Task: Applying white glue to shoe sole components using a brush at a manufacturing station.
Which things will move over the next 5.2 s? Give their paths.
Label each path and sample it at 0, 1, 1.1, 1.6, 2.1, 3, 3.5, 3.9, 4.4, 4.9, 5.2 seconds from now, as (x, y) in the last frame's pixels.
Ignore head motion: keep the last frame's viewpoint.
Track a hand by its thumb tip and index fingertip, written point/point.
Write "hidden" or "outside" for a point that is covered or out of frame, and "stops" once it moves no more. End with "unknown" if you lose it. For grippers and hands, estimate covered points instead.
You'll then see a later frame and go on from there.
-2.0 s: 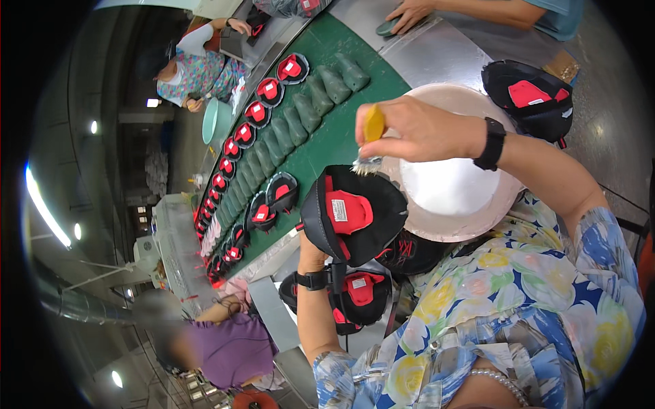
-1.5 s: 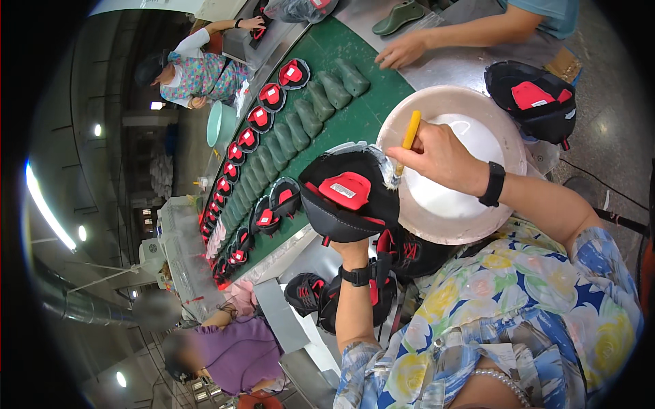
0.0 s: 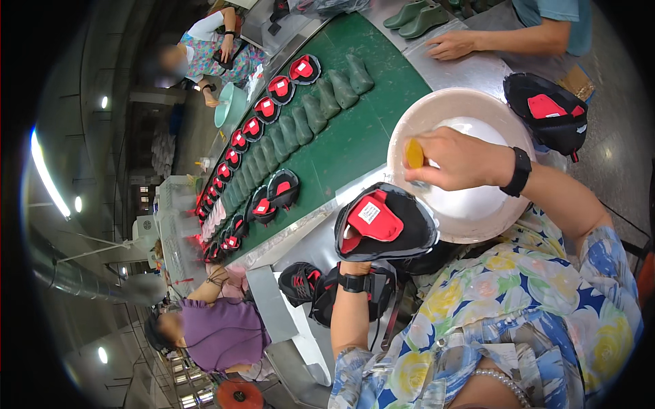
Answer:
yellow-handled glue brush: (414, 164) (468, 150) (467, 152) (457, 153) (450, 162) (485, 116) (463, 103) (476, 125) (461, 169) (492, 139) (516, 139)
black and red shoe upper: (385, 223) (307, 173) (309, 173) (297, 172) stops
black and red shoe upper: (422, 260) (422, 260) (422, 260) (422, 260) (430, 244) (367, 197) (402, 160) (392, 155) (463, 204) (461, 208) (457, 207)
left hand: (355, 210)/(370, 195) (314, 184)/(305, 177) (307, 199)/(296, 192) (420, 245)/(409, 214) (403, 255)/(415, 235) (357, 208)/(344, 190) (394, 173)/(371, 155) (376, 171)/(352, 157) (423, 186)/(446, 176) (421, 199)/(416, 176) (428, 209)/(409, 183)
right hand: (411, 183)/(417, 167) (465, 153)/(469, 148) (465, 156)/(468, 151) (452, 157)/(457, 153) (449, 170)/(454, 163) (479, 128)/(484, 118) (453, 113)/(464, 107) (465, 131)/(469, 127) (461, 180)/(463, 161) (496, 153)/(500, 129) (516, 159)/(523, 135)

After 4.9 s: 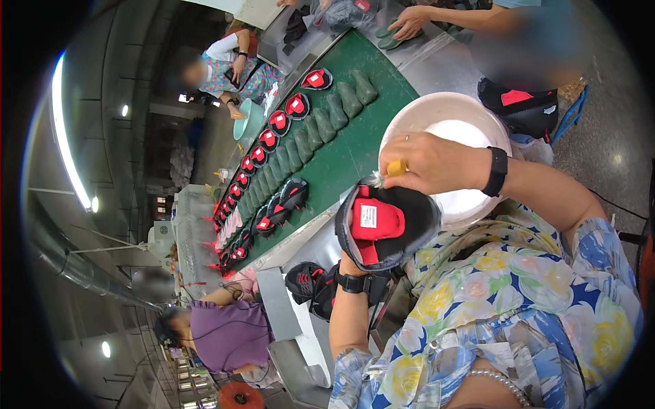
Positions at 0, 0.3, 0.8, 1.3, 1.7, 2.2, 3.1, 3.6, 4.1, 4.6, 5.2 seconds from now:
yellow-handled glue brush: (389, 172) (407, 169) (417, 196) (461, 150) (467, 147) (449, 144) (446, 173) (405, 119) (435, 147) (423, 159) (442, 145)
black and red shoe upper: (387, 225) (382, 224) (355, 207) (312, 190) (302, 183) stops
black and red shoe upper: (368, 289) (368, 289) (368, 289) (368, 289) (368, 289) (383, 291) (376, 238) (383, 191) (374, 171) (411, 210) (418, 208)
left hand: (362, 218)/(364, 200) (369, 226)/(356, 206) (366, 220)/(349, 206) (316, 201)/(314, 195) (310, 206)/(304, 204) (366, 279)/(365, 259) (367, 233)/(365, 222) (355, 186)/(348, 169) (362, 180)/(339, 166) (386, 185)/(410, 170) (383, 199)/(398, 184)
right hand: (392, 182)/(398, 163) (408, 186)/(415, 165) (416, 206)/(419, 193) (459, 151)/(462, 146) (465, 144)/(466, 138) (445, 144)/(450, 139) (447, 182)/(446, 171) (401, 130)/(405, 117) (421, 148)/(432, 149) (421, 176)/(419, 162) (434, 158)/(437, 147)

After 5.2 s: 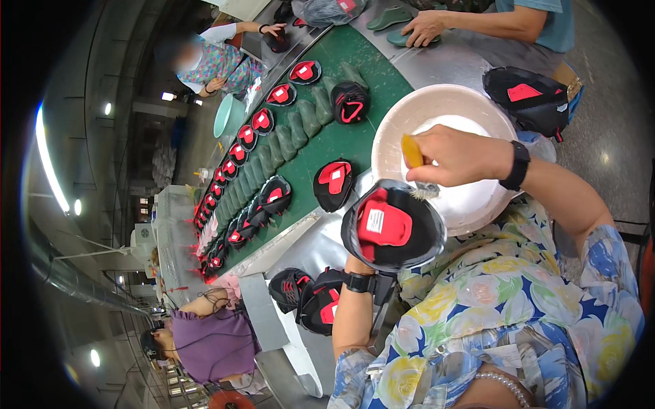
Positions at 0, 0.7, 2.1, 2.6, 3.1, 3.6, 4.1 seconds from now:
yellow-handled glue brush: (417, 164) (412, 213) (438, 141) (468, 136) (437, 88) (461, 120) (458, 140)
black and red shoe upper: (392, 225) (356, 202) (293, 174) stops
black and red shoe upper: (334, 184) hidden (359, 202) (375, 207) (388, 160) (397, 139) (440, 189)
left hand: (354, 216)/(370, 198) (343, 210)/(335, 196) (345, 221)/(347, 205) (368, 202)/(365, 193) (365, 156)/(352, 138) (383, 150)/(360, 134) (431, 170)/(443, 161)
right hand: (407, 179)/(411, 165) (409, 216)/(412, 203) (435, 151)/(443, 146) (468, 150)/(472, 140) (432, 104)/(441, 90) (450, 122)/(455, 127) (455, 155)/(454, 140)

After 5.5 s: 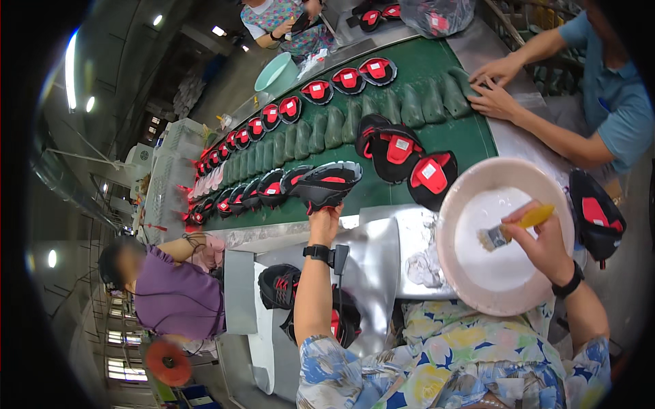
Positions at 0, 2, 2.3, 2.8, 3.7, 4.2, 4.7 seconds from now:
yellow-handled glue brush: (515, 227) (528, 236) (515, 205) (540, 216) (543, 208) (555, 218) (550, 201)
black and red shoe upper: (374, 134) (391, 161) (408, 198) (392, 185) (478, 190) (477, 240) (491, 251)
left hand: (327, 195)/(325, 187) (383, 170)/(378, 166) (378, 229)/(386, 215) (383, 188)/(380, 155) (435, 193)/(423, 164) (453, 209)/(473, 203) (466, 220)/(473, 199)
right hand: (509, 229)/(512, 223) (525, 242)/(526, 236) (510, 214)/(515, 210) (536, 226)/(540, 215) (540, 203)/(535, 207) (546, 231)/(553, 219) (540, 218)/(545, 205)

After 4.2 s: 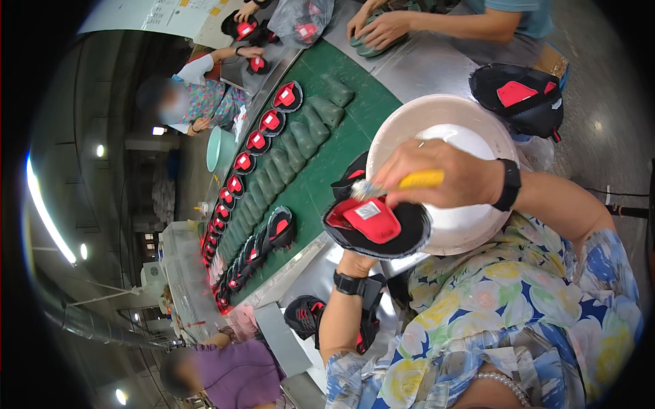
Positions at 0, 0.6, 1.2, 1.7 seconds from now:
yellow-handled glue brush: (397, 183) (408, 160) (402, 204) (451, 154)
black and red shoe upper: (377, 225) (391, 228) (357, 199) (302, 199)
left hand: (350, 210)/(371, 192) (361, 214)/(367, 190) (347, 209)/(329, 188) (302, 211)/(294, 207)
right hand: (395, 200)/(392, 187) (404, 183)/(407, 166) (405, 210)/(406, 196) (448, 156)/(448, 150)

